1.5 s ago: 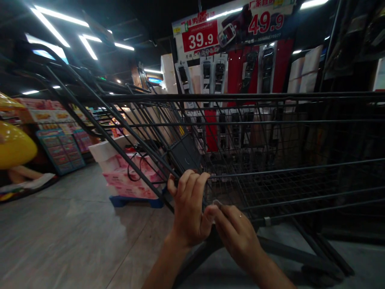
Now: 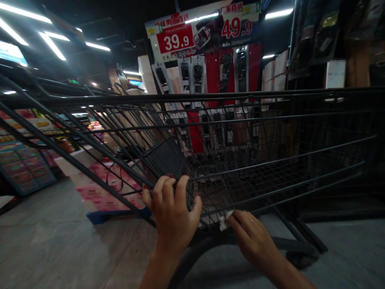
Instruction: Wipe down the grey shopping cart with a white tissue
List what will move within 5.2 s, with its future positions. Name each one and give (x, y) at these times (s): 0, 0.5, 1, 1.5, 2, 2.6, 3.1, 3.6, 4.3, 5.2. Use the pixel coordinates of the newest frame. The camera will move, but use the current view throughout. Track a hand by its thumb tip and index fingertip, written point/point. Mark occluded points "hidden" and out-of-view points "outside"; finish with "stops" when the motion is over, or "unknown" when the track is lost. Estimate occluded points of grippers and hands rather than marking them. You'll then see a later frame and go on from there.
white tissue: (225, 221) (238, 231) (231, 206) (242, 217) (260, 202) (252, 207) (269, 194) (266, 202) (302, 179) (297, 183)
grey shopping cart: (220, 157) (221, 158) (223, 157) (223, 156) (229, 155) stops
left hand: (192, 193)/(187, 177) (194, 195)/(189, 177) (196, 197)/(190, 176) (196, 194)/(187, 177) (208, 196)/(197, 172) (221, 189)/(221, 168) (222, 189)/(224, 165) stops
right hand: (237, 225)/(225, 220) (253, 233)/(239, 228) (245, 212)/(231, 206) (254, 228)/(240, 219) (274, 210)/(261, 202) (263, 212)/(249, 208) (282, 203)/(269, 198) (278, 207)/(264, 201) (306, 186)/(306, 184) (305, 189)/(297, 182)

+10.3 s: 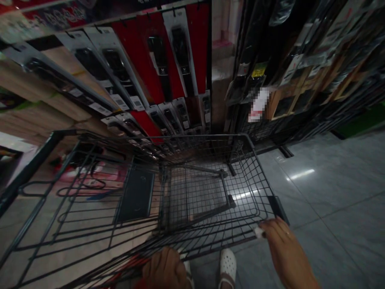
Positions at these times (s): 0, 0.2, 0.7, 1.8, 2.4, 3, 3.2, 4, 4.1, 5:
white tissue: (259, 232) (255, 233) (186, 261) (196, 274) outside outside outside outside outside (28, 254)
grey shopping cart: hidden (178, 202) (175, 202) (151, 215) (168, 216) (149, 225) (151, 233) (141, 239) (139, 241) (130, 239)
right hand: (271, 237)/(256, 228) (266, 237)/(255, 227) (193, 270)/(184, 258) outside/(198, 273) outside outside outside outside outside (31, 257)/(39, 251)

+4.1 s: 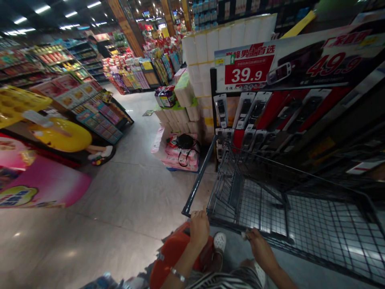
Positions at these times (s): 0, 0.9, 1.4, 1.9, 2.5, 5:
white tissue: (244, 234) (208, 188) (205, 204) (218, 190) (220, 173) (228, 154)
grey shopping cart: (277, 210) (272, 207) (270, 207) (277, 204) (268, 200) hidden
left hand: (204, 217)/(207, 206) (204, 220)/(206, 206) (203, 217)/(207, 209) (208, 215)/(208, 202) (210, 195)/(209, 196) unknown
right hand: (253, 239)/(244, 241) (213, 190)/(209, 189) (209, 206)/(204, 205) (222, 195)/(217, 190) (223, 177)/(221, 175) (230, 155)/(226, 154)

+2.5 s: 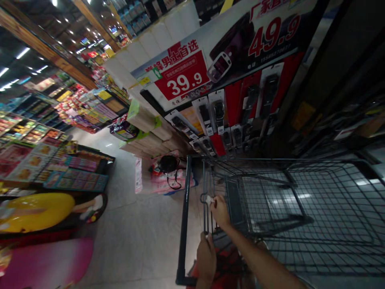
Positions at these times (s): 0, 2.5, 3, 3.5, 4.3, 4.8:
white tissue: (209, 200) (210, 172) (227, 179) (221, 186) (226, 190) (227, 197)
grey shopping cart: (271, 210) hidden (252, 196) (253, 198) (255, 201) (255, 205)
right hand: (214, 203)/(211, 202) (213, 173)/(208, 173) (229, 180)/(226, 182) (223, 188)/(221, 186) (227, 191)/(226, 192) (228, 199)/(227, 199)

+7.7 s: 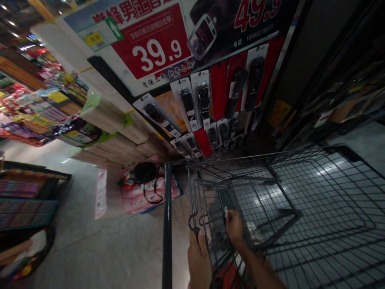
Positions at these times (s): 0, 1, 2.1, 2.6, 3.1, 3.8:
white tissue: (226, 212) (216, 223) (217, 237) (233, 228) (233, 235) (221, 254)
grey shopping cart: (265, 209) (272, 219) (273, 222) (271, 216) (271, 216) hidden
left hand: (201, 232)/(204, 238) (198, 231)/(204, 231) (204, 243)/(205, 244) stops
right hand: (228, 215)/(226, 217) (218, 227)/(216, 225) (217, 242)/(215, 242) (233, 222)/(234, 222) (232, 230)/(234, 232) (220, 261)/(222, 265)

